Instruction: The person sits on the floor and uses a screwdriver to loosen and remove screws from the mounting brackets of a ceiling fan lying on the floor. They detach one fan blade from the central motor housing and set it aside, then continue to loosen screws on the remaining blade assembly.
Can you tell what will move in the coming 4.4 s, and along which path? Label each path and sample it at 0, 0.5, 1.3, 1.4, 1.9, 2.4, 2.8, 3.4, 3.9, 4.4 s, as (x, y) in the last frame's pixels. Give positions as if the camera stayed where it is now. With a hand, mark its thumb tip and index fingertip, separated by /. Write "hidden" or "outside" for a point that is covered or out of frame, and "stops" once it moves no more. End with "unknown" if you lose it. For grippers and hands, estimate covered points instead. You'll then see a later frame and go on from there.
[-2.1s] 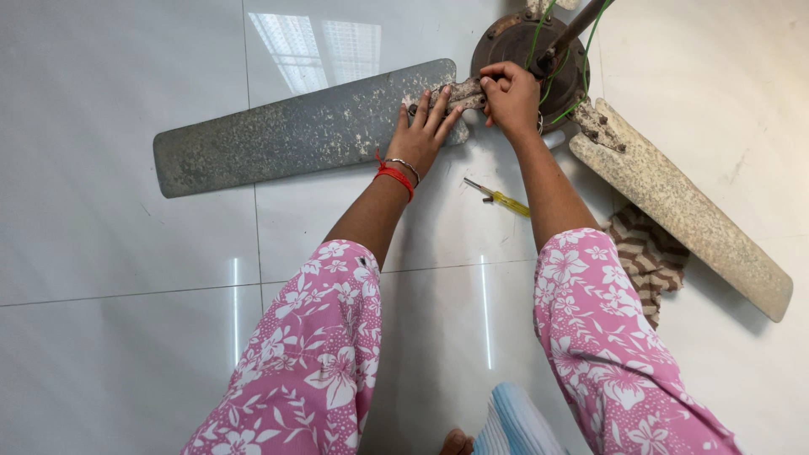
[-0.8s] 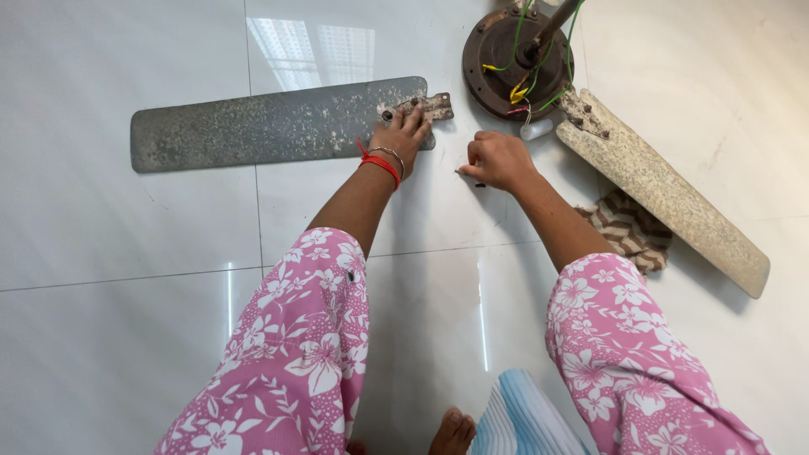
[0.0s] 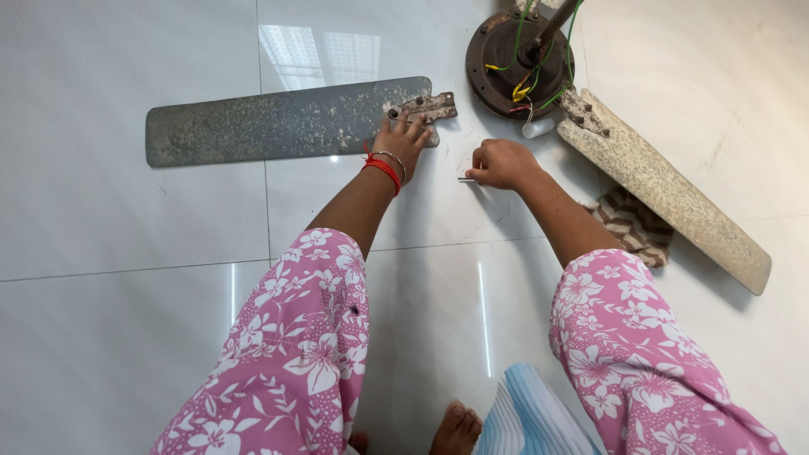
dark grey fan blade: (293, 124) (294, 126) (290, 119) (286, 121) (288, 118) (273, 109) stops
yellow screwdriver: (480, 181) (479, 184) (498, 175) stops
left hand: (406, 160)/(431, 128) (390, 159)/(413, 125) (378, 162)/(400, 118) (375, 164)/(399, 117) (405, 133)/(429, 96) (448, 123)/(474, 86) (465, 126)/(483, 85) (459, 133)/(480, 93) (477, 125)/(480, 75) (495, 103)/(495, 59)
right hand: (470, 177)/(482, 174) (482, 175)/(477, 176) (449, 171)/(434, 130) (446, 170)/(435, 129) (562, 53)/(573, 62) outside (552, 5)/outside (561, 13)/(566, 4) outside/(576, 10) outside/(598, 3)

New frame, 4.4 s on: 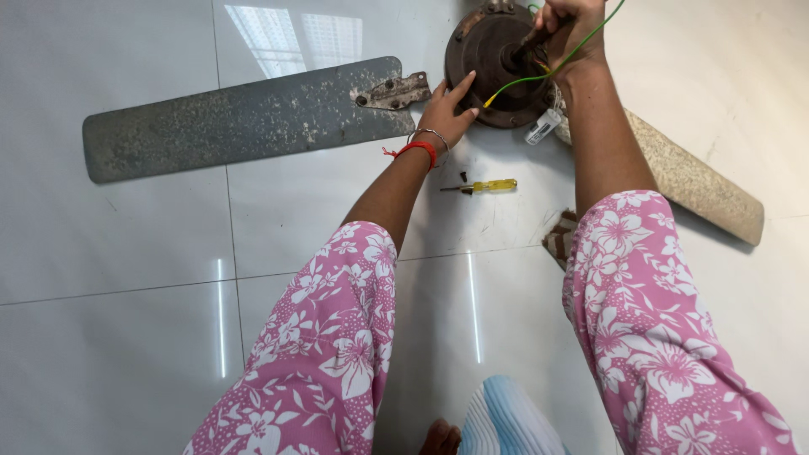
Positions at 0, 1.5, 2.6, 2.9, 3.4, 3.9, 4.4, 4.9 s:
ceiling fan motor with rod and blades: (504, 67) (493, 77) (476, 70) (473, 73) (482, 81) (479, 73) (469, 73) (465, 68)
left hand: (476, 110)/(473, 67) (443, 158)/(470, 113) (466, 182)/(460, 113) (475, 188)/(470, 126) (470, 186)/(494, 147) (400, 115)/(423, 79) (403, 107)/(415, 75) (402, 111)/(413, 80)
right hand: outside/(573, 12) (541, 10)/(551, 18) (483, 43)/(513, 19) (496, 43)/(507, 31) (507, 63)/(509, 31) (486, 67)/(520, 49) (418, 88)/(428, 87) (419, 88)/(425, 89)

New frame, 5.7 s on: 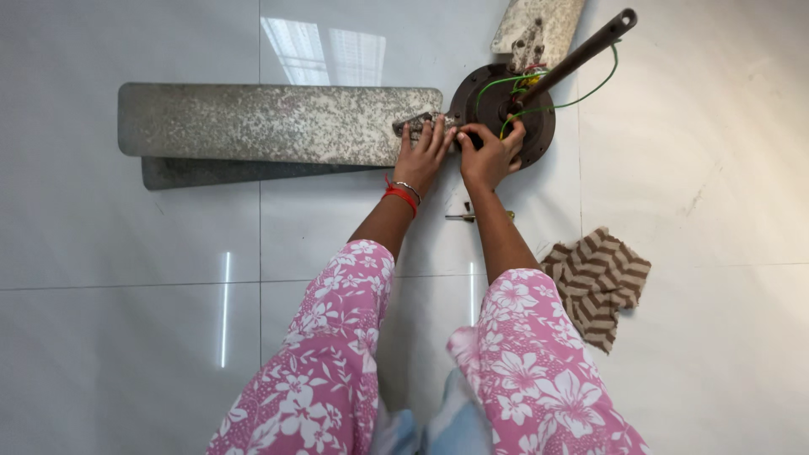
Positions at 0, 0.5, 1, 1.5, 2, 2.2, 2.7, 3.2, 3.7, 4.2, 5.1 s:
yellow screwdriver: (475, 217) (475, 217) (481, 152) (470, 136) (473, 138) (474, 137) (458, 119) (457, 116) (453, 118) (464, 121) (469, 128)
left hand: (434, 156)/(454, 126) (430, 158)/(453, 125) (430, 164)/(455, 125) (432, 161)/(456, 125) (428, 161)/(456, 124) (431, 155)/(455, 122) (436, 148)/(453, 119) (435, 149)/(453, 118) (432, 150)/(454, 116) (456, 138)/(459, 109) (460, 130)/(458, 105)
right hand: (460, 134)/(466, 132) (505, 219)/(503, 190) (523, 156)/(515, 151) (503, 123)/(505, 123) (501, 120)/(505, 130) (499, 117)/(512, 123) (472, 100)/(485, 90) (465, 89)/(482, 76) (472, 94)/(474, 75) (481, 103)/(475, 95) (482, 115)/(496, 98)

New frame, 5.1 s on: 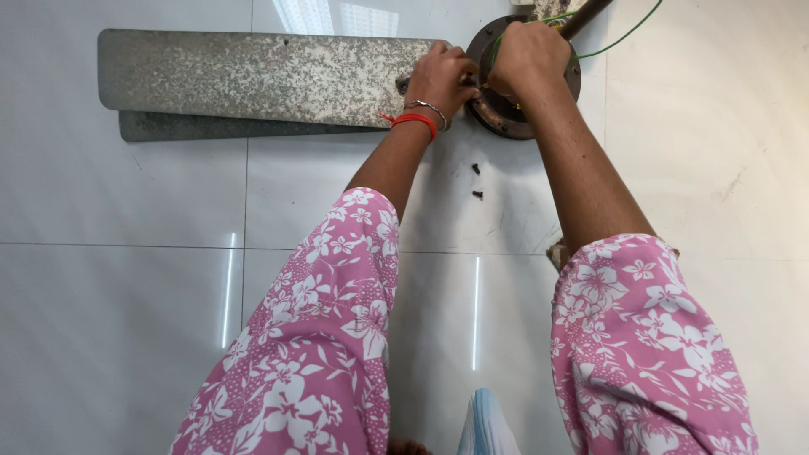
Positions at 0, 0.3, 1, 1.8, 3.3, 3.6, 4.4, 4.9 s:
yellow screwdriver: (490, 83) (488, 83) (497, 92) (504, 99) (501, 105) (498, 100) (497, 97) (496, 88)
left hand: (474, 98)/(473, 69) (417, 139)/(425, 48) (383, 126)/(433, 59) (391, 123)/(439, 74) (443, 172)/(432, 123) stops
right hand: (500, 81)/(517, 62) (501, 80)/(503, 66) (497, 94)/(521, 104) (509, 103)/(531, 101) (503, 109)/(520, 109) (502, 102)/(520, 105) (505, 97)/(525, 96) (500, 93)/(516, 94)

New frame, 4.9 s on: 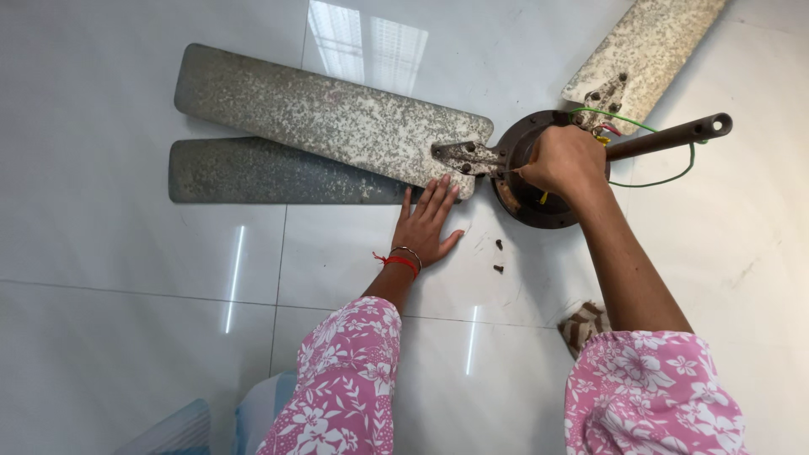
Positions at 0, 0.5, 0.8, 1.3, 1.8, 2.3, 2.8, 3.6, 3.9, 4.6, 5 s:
yellow screwdriver: (523, 171) (521, 171) (522, 166) (526, 168) (526, 169) (506, 173) (516, 179) (512, 174) (509, 176) (511, 176) (502, 180)
right hand: (527, 175)/(542, 179) (527, 175)/(536, 166) (527, 172)/(535, 168) (534, 174)/(535, 167) (534, 171)/(537, 166) (515, 173)/(526, 161) (521, 181)/(525, 175) (520, 175)/(519, 169) (522, 174)/(522, 173) (523, 181)/(513, 176) (514, 179)/(522, 170)

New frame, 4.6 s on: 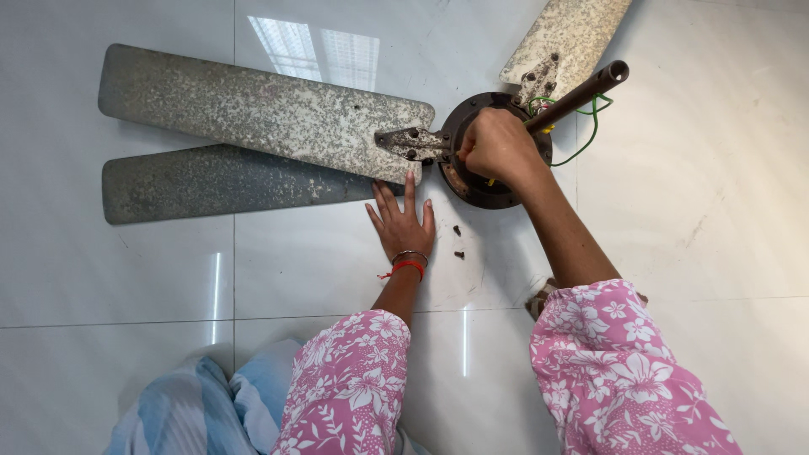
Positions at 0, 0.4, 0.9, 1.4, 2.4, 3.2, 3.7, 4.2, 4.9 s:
right hand: (475, 155)/(465, 152) (467, 154)/(474, 145) (463, 157)/(470, 144) (460, 130)/(481, 135) (474, 154)/(477, 150) (478, 156)/(478, 146) (474, 156)/(474, 147) (474, 149)/(457, 142) (472, 150)/(467, 147)

